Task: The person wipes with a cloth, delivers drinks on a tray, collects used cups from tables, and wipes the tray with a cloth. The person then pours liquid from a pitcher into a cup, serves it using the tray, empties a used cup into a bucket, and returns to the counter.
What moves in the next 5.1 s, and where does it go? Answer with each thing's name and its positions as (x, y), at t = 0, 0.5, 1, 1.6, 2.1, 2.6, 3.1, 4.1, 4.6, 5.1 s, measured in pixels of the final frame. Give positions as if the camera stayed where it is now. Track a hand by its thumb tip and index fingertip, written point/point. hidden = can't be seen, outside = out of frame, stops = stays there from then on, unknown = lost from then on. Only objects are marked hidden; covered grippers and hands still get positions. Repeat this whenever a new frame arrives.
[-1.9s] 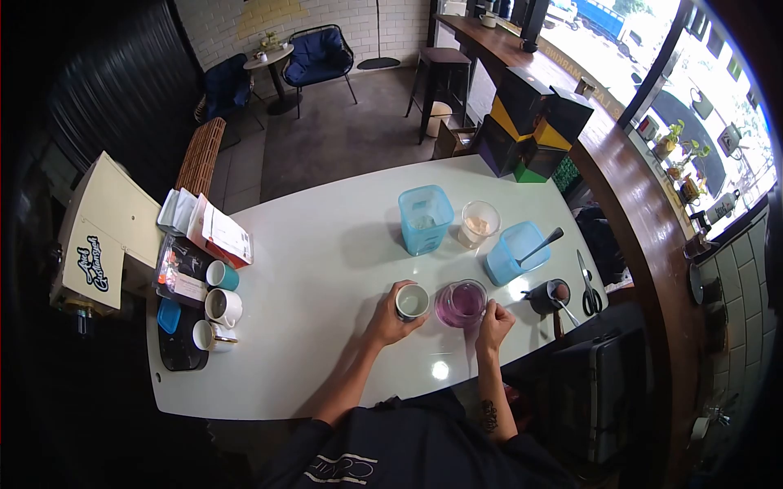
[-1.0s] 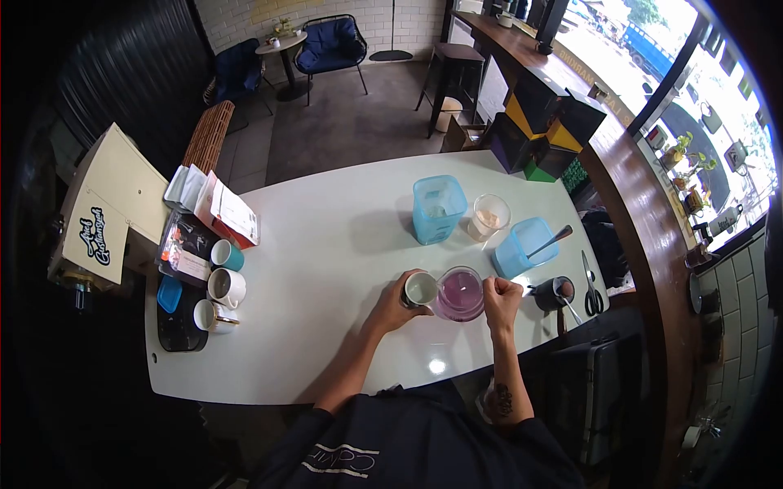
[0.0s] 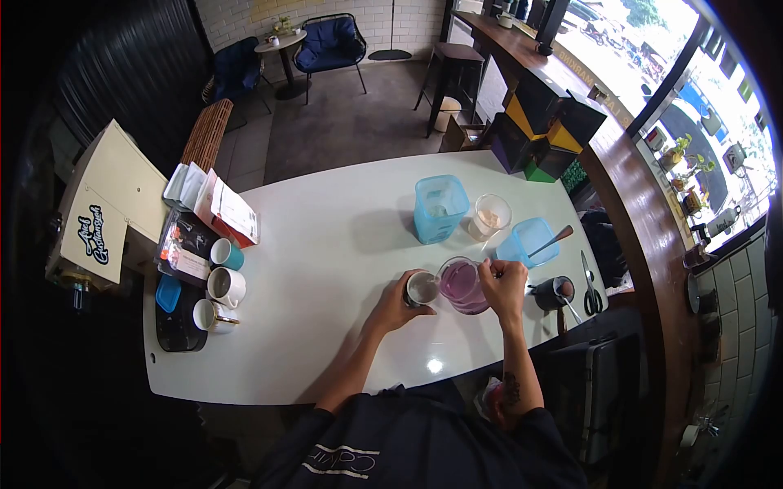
glass pitcher of purple drink: (464, 285) (471, 282) (472, 285) (469, 286) (465, 294) (464, 294) (470, 293) (474, 301) stops
right hand: (485, 259)/(493, 277) (495, 255)/(501, 274) (495, 256)/(504, 276) (491, 258)/(499, 277) (485, 270)/(490, 286) (487, 273)/(490, 291) (501, 283)/(498, 301) (507, 294)/(500, 315) (507, 289)/(504, 311) (503, 285)/(506, 306)

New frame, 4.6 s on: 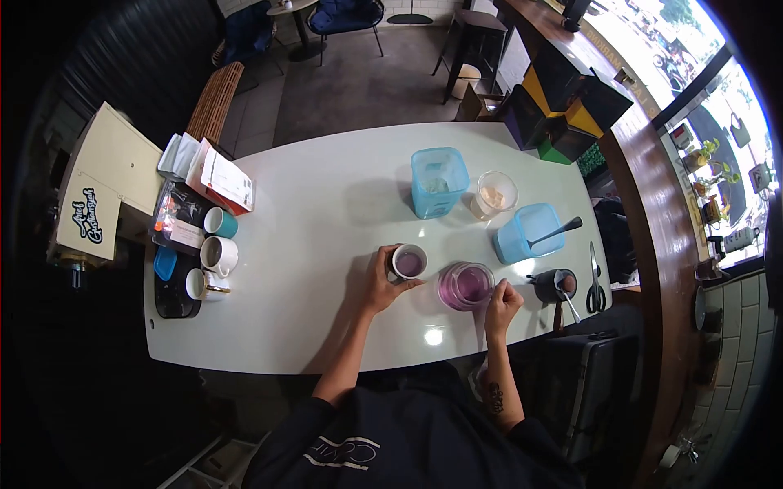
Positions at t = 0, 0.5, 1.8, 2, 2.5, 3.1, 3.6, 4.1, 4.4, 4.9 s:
round dark brown tray: hidden hidden outside outside outside outside (367, 457) (369, 402) (359, 382) (353, 374)
left hand: (423, 282)/(402, 248) (420, 278)/(392, 243) outside outside outside outside (348, 481)/(354, 465) (343, 442)/(351, 423) (333, 431)/(340, 411) (328, 422)/(336, 403)
right hand: (504, 277)/(498, 300) (499, 273)/(500, 296) outside outside outside (340, 488)/outside (438, 419)/(427, 417) (436, 368)/(436, 367) (434, 335)/(435, 328) (393, 276)/(410, 234)

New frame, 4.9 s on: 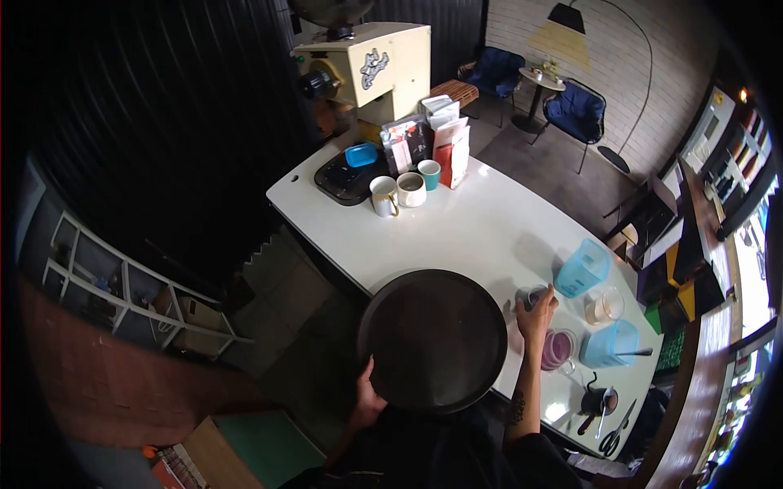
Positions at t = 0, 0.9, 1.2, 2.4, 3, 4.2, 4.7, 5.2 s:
teal cup with white interior: (536, 300) (381, 279) (269, 275) (244, 162) (275, 130) (416, 73) (487, 89) (550, 107)
round dark brown tray: (432, 341) (364, 315) (251, 281) (235, 154) (269, 120) (413, 62) (487, 77) (550, 98)
left hand: (369, 358)/(390, 352) (324, 345)/(335, 342) (233, 318)/(239, 314) (213, 165)/(219, 166) (258, 118)/(264, 122) (407, 58)/(410, 66) (486, 70)/(489, 80) (551, 87)/(552, 96)
right hand: (521, 301)/(554, 283) (367, 292)/(374, 258) (260, 287)/(259, 256) (271, 146)/(282, 150) (293, 126)/(290, 133) (427, 74)/(422, 75) (498, 93)/(491, 94) (555, 114)/(549, 114)

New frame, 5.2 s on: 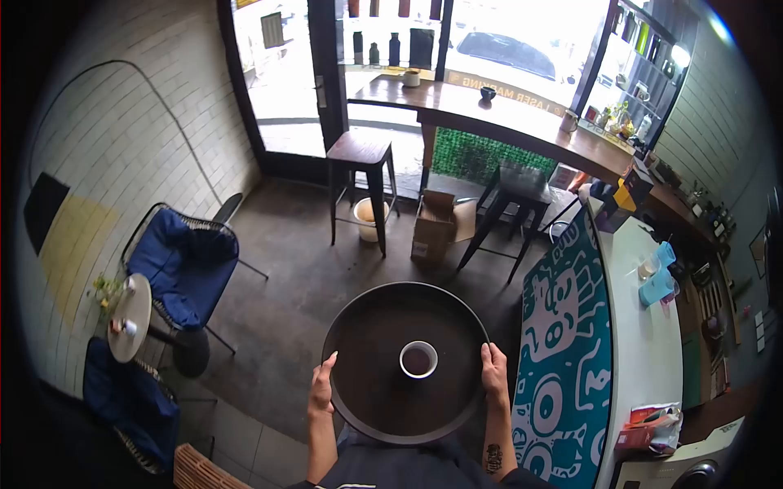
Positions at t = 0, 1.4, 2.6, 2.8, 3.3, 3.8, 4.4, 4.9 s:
teal cup with white interior: (418, 359) (390, 106) (390, 103) (391, 101) (392, 103) (393, 100) (397, 82) (416, 77)
round dark brown tray: (407, 362) (387, 110) (384, 107) (386, 105) stops
white mug with brown drink: (411, 78) (411, 78) (409, 78) (413, 79) (447, 86) stops
left hand: (332, 358)/(344, 353) (344, 122)/(351, 121) (347, 112)/(352, 112) (350, 108)/(354, 109) stops
right hand: (484, 347)/(483, 360) (428, 105)/(432, 109) (404, 81)/(412, 72) (408, 82)/(416, 74) (441, 90)/(452, 82) (409, 81)/(409, 70) (395, 86)/(398, 77) (411, 80)/(420, 73)

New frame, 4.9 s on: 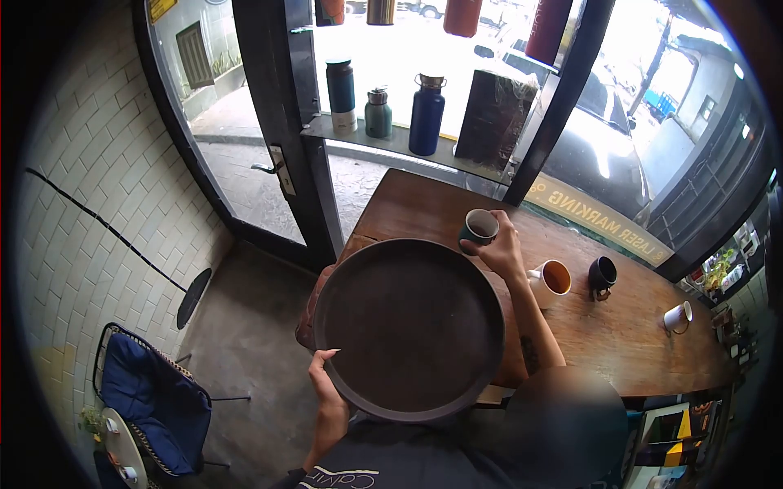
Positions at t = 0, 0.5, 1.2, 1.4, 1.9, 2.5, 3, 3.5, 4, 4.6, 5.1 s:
round dark brown tray: (409, 330) (410, 328) (413, 329) (414, 327) (413, 328) (414, 328) (397, 354) (319, 432) (306, 469) (354, 465) (357, 458)
white mug with brown drink: (549, 282) (549, 282) (549, 282) (551, 281) (550, 294) (529, 298) (447, 336) (329, 427) (312, 442) (345, 383) (381, 354)
left hand: (327, 349)/(337, 344) (328, 349)/(340, 344) (329, 346)/(345, 343) (328, 343)/(343, 338) (328, 344)/(343, 338) (339, 360)/(355, 350) (329, 406)/(341, 388) (279, 485)/(285, 474) outside outside (337, 488)/outside
right hand: (466, 243)/(488, 215) (475, 257)/(500, 225) (525, 315)/(535, 293) (512, 302)/(524, 279) (544, 312)/(534, 318) (552, 313)/(539, 335) (481, 344)/(480, 368) (358, 431)/(363, 446) (331, 450)/(333, 461) (355, 385)/(353, 393) (376, 350)/(381, 351)

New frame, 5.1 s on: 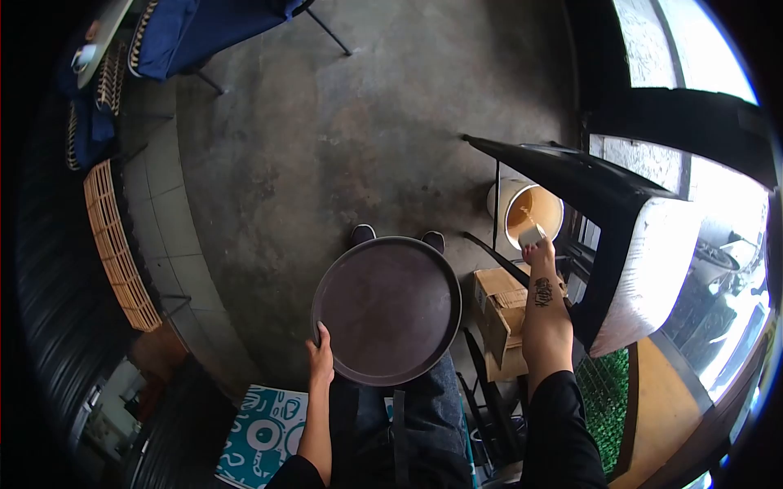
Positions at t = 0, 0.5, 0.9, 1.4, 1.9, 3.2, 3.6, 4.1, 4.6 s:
round dark brown tray: (387, 311) (394, 313) (391, 312) (363, 310) (216, 368) (154, 426) (157, 432) (170, 447) (193, 463)
white mug with brown drink: (532, 238) (551, 255) (564, 246) (510, 250) (181, 412) (151, 431) (156, 437) (170, 452) (192, 467)
left hand: (320, 323)/(317, 330) (329, 322)/(326, 327) (323, 327)/(320, 331) (300, 354)/(318, 347) (190, 400)/(213, 379) (183, 449)/(192, 438) (182, 452)/(191, 442) (191, 462)/(195, 453) (211, 475)/(212, 470)
right hand: (539, 234)/(536, 236) (544, 249)/(550, 250) (542, 246)/(548, 245) (521, 264)/(511, 280) (205, 424)/(239, 434) (124, 409)/(127, 405) (131, 420)/(133, 415) (150, 439)/(150, 433) (174, 455)/(174, 451)

